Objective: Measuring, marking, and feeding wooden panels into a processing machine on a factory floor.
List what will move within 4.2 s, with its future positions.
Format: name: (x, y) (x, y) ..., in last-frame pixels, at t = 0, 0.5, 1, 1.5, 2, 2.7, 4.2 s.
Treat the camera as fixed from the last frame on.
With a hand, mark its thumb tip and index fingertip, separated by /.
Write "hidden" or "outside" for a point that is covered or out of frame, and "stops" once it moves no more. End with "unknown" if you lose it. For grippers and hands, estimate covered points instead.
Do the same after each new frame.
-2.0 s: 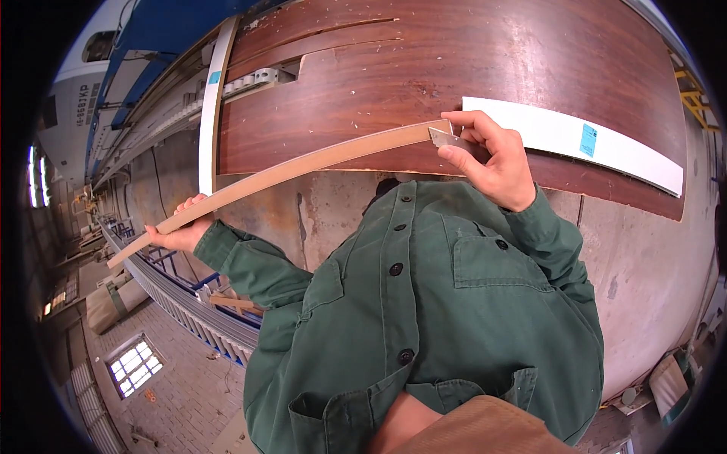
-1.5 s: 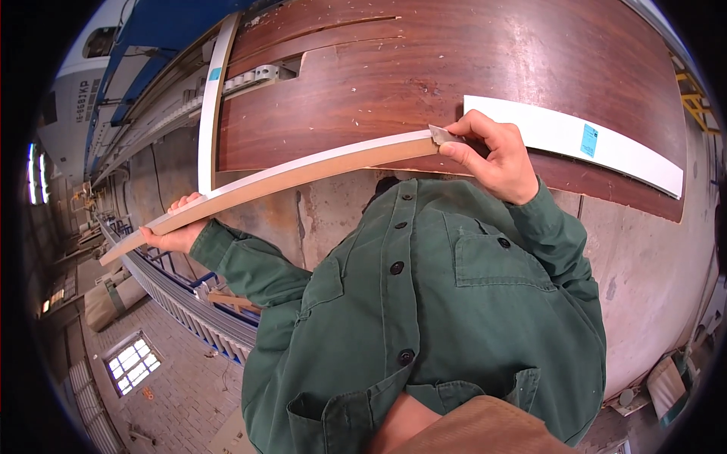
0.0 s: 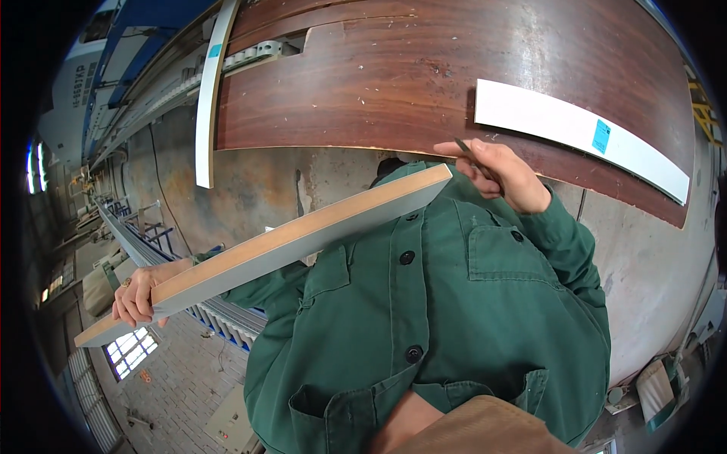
long white laminated board with blue label: (261, 254) (264, 258) (263, 263) (263, 269) (263, 269) (262, 271) (672, 174)
small metal scraper blade: (469, 153) (453, 186) (450, 185) (448, 185) (449, 189) (444, 185) hidden
left hand: (160, 332)/(126, 319) (159, 337)/(121, 328) (163, 340)/(127, 331) (163, 340)/(129, 332) (162, 341)/(125, 331) (159, 344)/(127, 336) (643, 164)/(646, 126)
right hand: (469, 150)/(443, 150) (463, 196)/(447, 163) (457, 194)/(446, 167) (452, 193)/(443, 178) (457, 196)/(446, 178) (451, 192)/(448, 184) (571, 303)/(578, 293)

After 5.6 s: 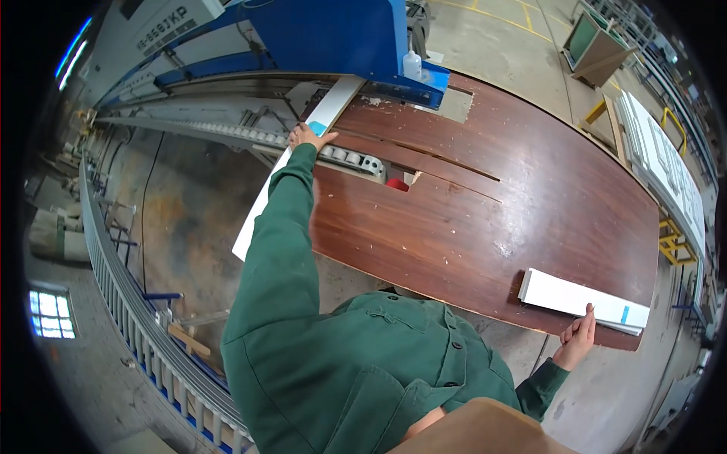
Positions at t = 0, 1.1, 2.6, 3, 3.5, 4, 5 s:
long white laminated board with blue label: (304, 141) (403, 274) hidden (399, 307) (398, 307) (404, 273) (413, 256)
small metal scraper blade: hidden (586, 279) (559, 308) (553, 312) (548, 310) (557, 312) (575, 315)
left hand: (336, 136)/(300, 122) (389, 300)/(406, 269) unknown
right hand: (590, 316)/(591, 303) (583, 285)/(575, 269) (557, 314)/(567, 292) (554, 320)/(560, 300) (550, 319)/(553, 309) (574, 322)/(565, 309) (563, 323)/(554, 308)

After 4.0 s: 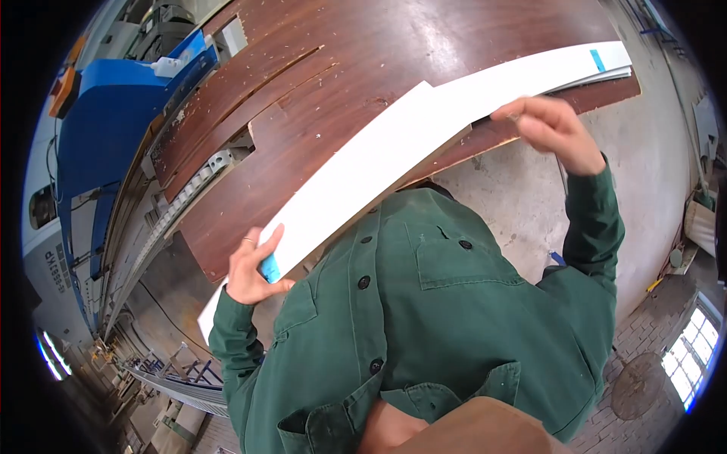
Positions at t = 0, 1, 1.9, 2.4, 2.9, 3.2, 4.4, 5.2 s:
long white laminated board with blue label: (312, 216) (265, 229) (258, 227) (258, 234) (257, 243) (257, 241) (253, 244) (89, 242)
small metal scraper blade: (483, 130) (512, 119) (474, 136) (474, 133) (472, 125) (480, 138) (465, 135) (511, 64)
left hand: (298, 287)/(281, 228) (213, 253)/(218, 253) (220, 260)/(213, 252) (211, 252)/(217, 260) (205, 249)/(216, 263) (209, 254)/(216, 271) (207, 254)/(220, 265) (110, 225)/(61, 234)
right hand: (520, 127)/(498, 115) (498, 145)/(471, 131) (485, 151)/(470, 110) (483, 147)/(472, 111) (482, 138)/(471, 113) (492, 152)/(478, 118) (475, 148)/(476, 129) (499, 75)/(476, 72)

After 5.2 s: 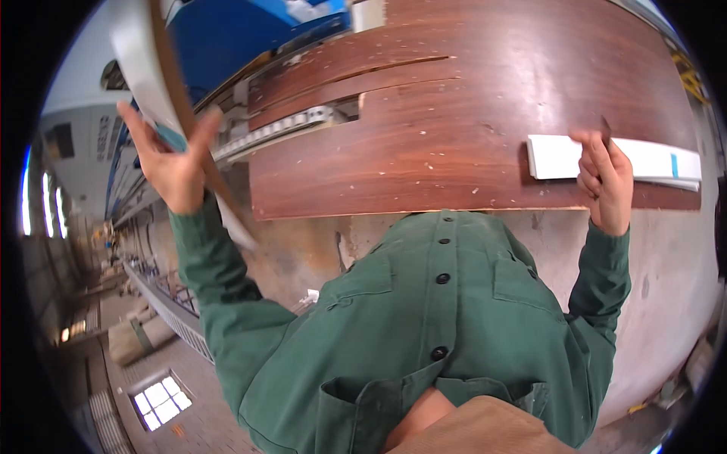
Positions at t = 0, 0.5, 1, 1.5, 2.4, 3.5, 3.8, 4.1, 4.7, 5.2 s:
long white laminated board with blue label: (173, 119) (242, 130) (291, 164) (296, 163) (301, 171) (296, 181) (299, 183) (301, 187) (322, 178) (333, 169)
small metal scraper blade: (605, 133) (563, 112) (548, 134) (539, 137) (520, 142) (513, 155) (504, 146) (504, 142) (545, 156) (540, 150)
left hand: (206, 114)/(142, 99) (147, 158)/(176, 142) (175, 188)/(210, 171) (186, 182)/(225, 169) (184, 194)/(221, 183) (189, 195)/(227, 184) (197, 196)/(233, 188) (194, 202)/(229, 190) (198, 200)/(226, 185) (199, 220)/(208, 173)
right hand: (594, 139)/(577, 130) (550, 110)/(543, 98) (523, 137)/(517, 121) (551, 148)/(538, 114) (521, 156)/(525, 118) (516, 167)/(515, 133) (508, 158)/(508, 128) (510, 153)/(508, 135) (517, 166)/(508, 152) (523, 151)/(510, 146)

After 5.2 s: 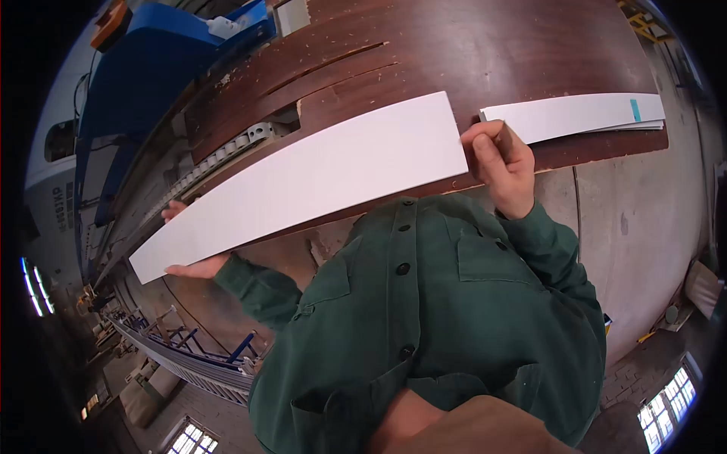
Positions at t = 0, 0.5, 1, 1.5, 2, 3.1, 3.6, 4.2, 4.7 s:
long white laminated board with blue label: (284, 193) (264, 241) (275, 267) (278, 268) (279, 280) (259, 288) (221, 302) (207, 257) (424, 80)
small metal scraper blade: (498, 134) (490, 139) (478, 145) (452, 185) (457, 193) (446, 120) (284, 14) hidden hidden
left hand: (168, 269)/(165, 218) (173, 316)/(140, 300) (170, 339)/(145, 339) (169, 352)/(146, 355) (157, 355)/(141, 358) (160, 361)/(133, 346) (183, 374)/(152, 341) (156, 334)/(141, 289) (369, 86)/(397, 46)
right hand: (479, 138)/(465, 134) (470, 151)/(450, 139) (487, 160)/(455, 135) (465, 200)/(452, 148) (469, 207)/(455, 165) (442, 128)/(437, 123) (289, 13)/(283, 12) (223, 56)/(226, 48) (540, 132)/(520, 56)

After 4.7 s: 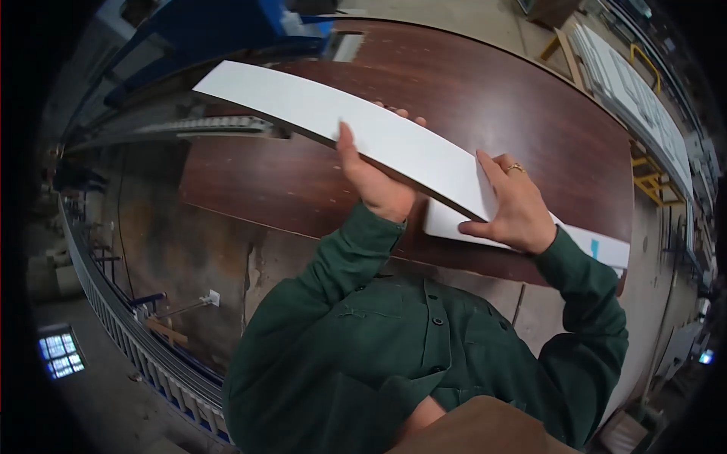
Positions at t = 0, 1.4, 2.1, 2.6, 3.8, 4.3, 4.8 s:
long white laminated board with blue label: (568, 238) hidden (518, 272) (494, 296) (223, 194) (110, 219) (63, 219)
long white laminated board with blue label: (386, 142) (529, 231) (511, 262) (495, 278) (233, 216) (121, 238) (72, 239)
long white laminated board with blue label: (547, 251) (547, 251) (528, 279) (495, 312) (221, 187) (116, 219) (68, 224)
left hand: (340, 126)/(381, 107) (500, 287)/(492, 290) (506, 281)/(502, 275) (503, 290)/(496, 275) (209, 220)/(226, 198) (108, 249)/(115, 237) (69, 256)/(71, 256)
right hand: (472, 226)/(483, 155) (562, 258)/(564, 218) (527, 269)/(523, 250) (519, 294)/(506, 272) (291, 248)/(286, 193) (138, 234)/(131, 211) (87, 220)/(76, 212)

